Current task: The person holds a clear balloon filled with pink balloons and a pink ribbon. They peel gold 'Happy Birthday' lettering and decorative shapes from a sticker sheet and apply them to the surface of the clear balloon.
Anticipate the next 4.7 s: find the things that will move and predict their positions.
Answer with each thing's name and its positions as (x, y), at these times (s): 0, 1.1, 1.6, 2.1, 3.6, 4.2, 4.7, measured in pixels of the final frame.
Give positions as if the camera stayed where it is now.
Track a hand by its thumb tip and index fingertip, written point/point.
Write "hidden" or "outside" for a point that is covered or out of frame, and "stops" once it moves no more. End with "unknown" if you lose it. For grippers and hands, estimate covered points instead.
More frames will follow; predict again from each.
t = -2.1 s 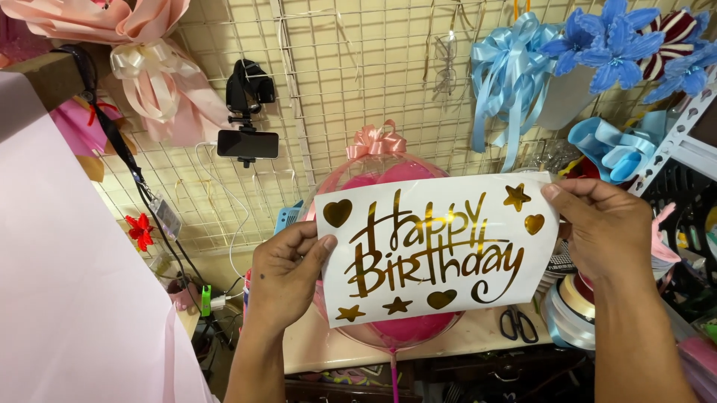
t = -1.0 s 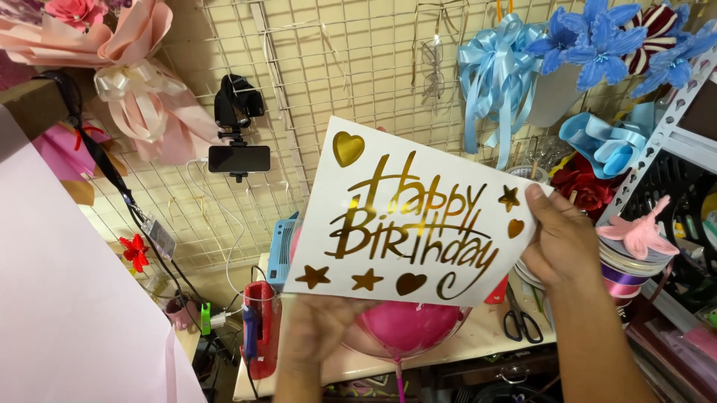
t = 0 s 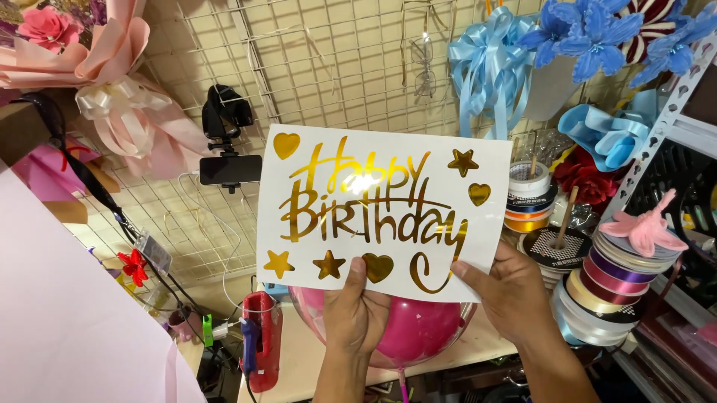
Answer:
white sticker sheet with gold Happy Birthday lettering: (381, 213) (377, 219) (389, 249) (385, 245) (455, 338) (460, 345) (460, 349)
left hand: (357, 261)/(363, 248) (399, 299)/(382, 290) (427, 317)/(402, 274) (425, 316)/(405, 276) (443, 286)/(459, 282) (441, 299)/(461, 281) (440, 304)/(463, 287)
right hand: (457, 268)/(458, 235) (470, 288)/(471, 246) (485, 304)/(482, 259) (482, 306)/(480, 262) (476, 293)/(489, 228) (456, 303)/(464, 280) (457, 306)/(467, 291)

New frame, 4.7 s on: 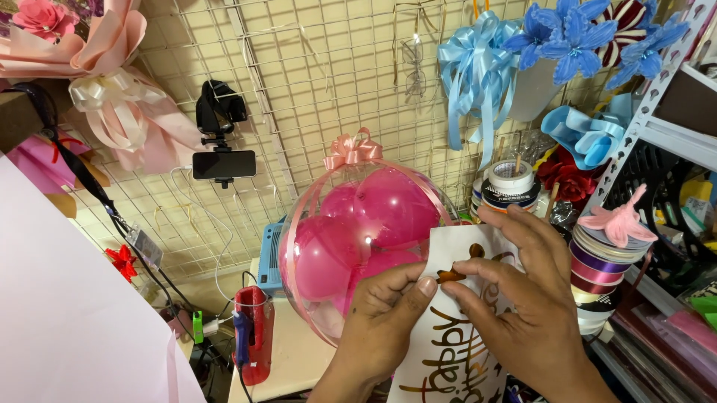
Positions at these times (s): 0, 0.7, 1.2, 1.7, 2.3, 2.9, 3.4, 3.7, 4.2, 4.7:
white sticker sheet with gold Happy Birthday lettering: (451, 322) (446, 334) (446, 325) (457, 328) (437, 328) (433, 329) (432, 333) (429, 334) (437, 320) (438, 315)
left hand: (433, 282)/(454, 267) (435, 289)/(452, 261) (420, 282)/(433, 250) (401, 310)/(408, 280) (400, 304)/(423, 299) (393, 296)/(427, 312) (385, 287)/(418, 325) (410, 293)/(422, 330) (422, 317)/(428, 304) (426, 304)/(426, 297)
right hand: (448, 284)/(457, 270) (455, 265)/(452, 245) (471, 258)/(464, 226) (509, 262)/(502, 228) (439, 345)/(439, 297) (440, 346)/(431, 318) (440, 350)/(436, 323) (428, 341)/(422, 304) (428, 314)/(426, 293) (438, 298)/(434, 290)

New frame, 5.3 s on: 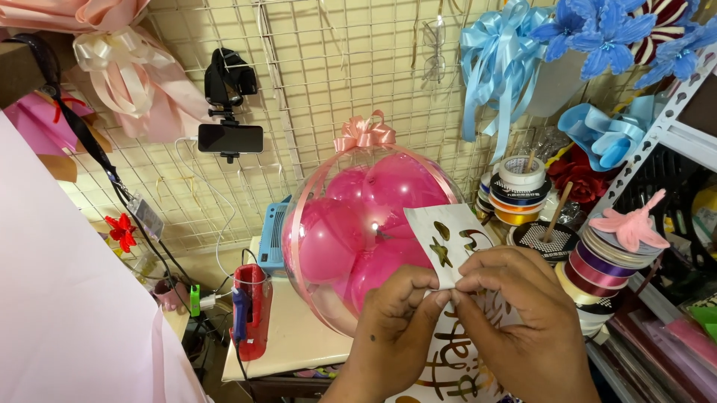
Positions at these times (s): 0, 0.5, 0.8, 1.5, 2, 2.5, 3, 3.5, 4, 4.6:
white sticker sheet with gold Happy Birthday lettering: (454, 313) (456, 319) (457, 324) (462, 322) (463, 312) (459, 306) (479, 351) (463, 346) (457, 292) (439, 345)
left hand: (444, 295)/(443, 299) (447, 302)/(447, 304) (448, 304)/(448, 305) (447, 296)/(449, 307) (409, 287)/(418, 287) (402, 299)/(406, 280) (417, 335)/(437, 318) (432, 299)/(439, 301) (359, 305)/(394, 259) (409, 304)/(426, 295)
right hand: (452, 291)/(459, 294) (455, 300)/(463, 301) (458, 304)/(464, 305) (459, 301)/(467, 302) (498, 276)/(525, 225) (519, 254)/(533, 219) (483, 294)/(468, 239) (487, 271)/(465, 271) (524, 247)/(521, 236) (474, 284)/(466, 245)

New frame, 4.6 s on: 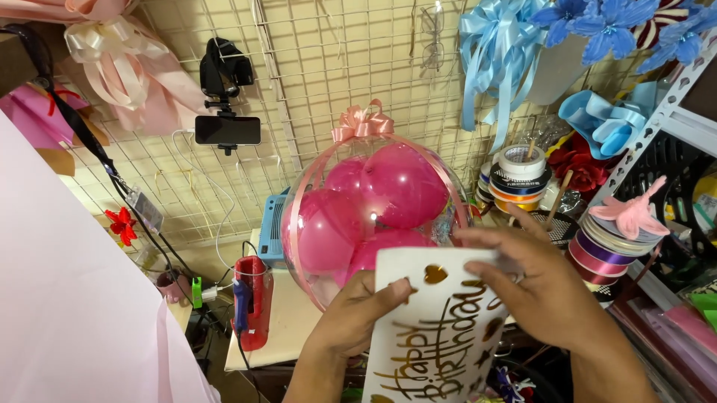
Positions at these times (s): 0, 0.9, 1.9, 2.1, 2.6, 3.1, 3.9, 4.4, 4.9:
white sticker sheet with gold Happy Birthday lettering: (437, 332) (454, 241) (445, 300) (427, 313) (446, 329) (453, 322) (444, 321) (443, 317) (444, 315)
left hand: (406, 292)/(424, 284) (385, 276)/(390, 265) (390, 269)/(391, 276) (409, 270)/(397, 289) (429, 291)/(424, 297) (431, 284)/(429, 277) (424, 274)/(419, 265) (434, 279)/(427, 269) (428, 277)/(421, 270)
right hand: (472, 272)/(464, 233) (572, 235)/(577, 226) (505, 249)/(492, 237) (476, 266)/(496, 226) (439, 308)/(437, 260) (438, 300)/(442, 261) (435, 294)/(436, 251) (442, 287)/(447, 272) (444, 287)/(452, 271)

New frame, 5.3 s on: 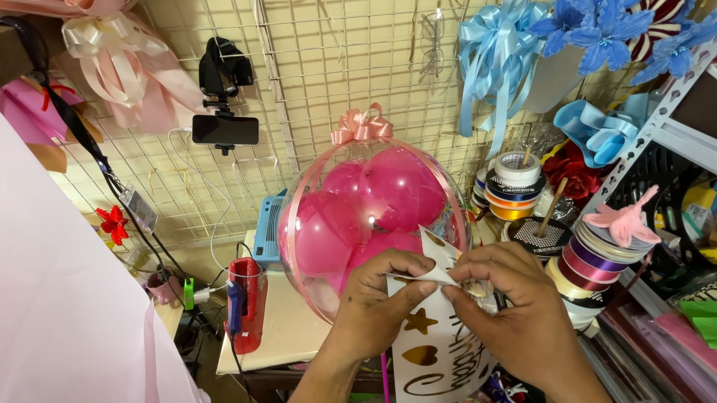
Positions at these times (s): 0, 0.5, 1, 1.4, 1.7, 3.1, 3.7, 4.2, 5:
white sticker sheet with gold Happy Birthday lettering: (441, 322) (436, 322) (435, 325) (438, 322) (434, 323) (415, 326) (407, 334) (403, 340) (398, 335)
left hand: (431, 285)/(425, 275) (432, 284)/(427, 279) (434, 285)/(426, 277) (427, 268)/(429, 270) (415, 254)/(427, 268) (410, 265)/(407, 267) (411, 262)/(400, 243) (404, 265)/(393, 246) (404, 277)/(402, 260)
right hand: (446, 292)/(451, 281) (445, 289)/(454, 288) (441, 291)/(455, 294) (447, 287)/(450, 285) (444, 291)/(451, 293) (447, 289)/(444, 286) (442, 284)/(441, 280) (445, 292)/(442, 292) (445, 299)/(445, 301)

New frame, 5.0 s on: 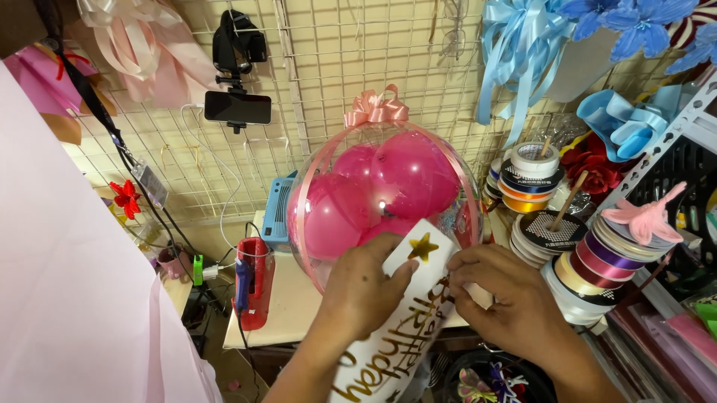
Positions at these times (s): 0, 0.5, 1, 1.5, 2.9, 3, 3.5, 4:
white sticker sheet with gold Happy Birthday lettering: (406, 319) (429, 328) (418, 322) (424, 320) (425, 338) (423, 338) (465, 274) (471, 270)
left hand: (414, 262)/(413, 245) (438, 277)/(417, 255) (426, 272)/(400, 267) (411, 263)/(398, 267) (430, 317)/(415, 286) (437, 316)/(407, 297) (432, 269)/(424, 269) (443, 274)/(433, 270)
right hand: (456, 286)/(455, 288) (447, 284)/(446, 280) (458, 293)/(463, 292) (463, 299)/(470, 303) (465, 335)/(458, 335) (469, 346)/(461, 352) (477, 320)/(472, 332) (502, 307)/(494, 303)

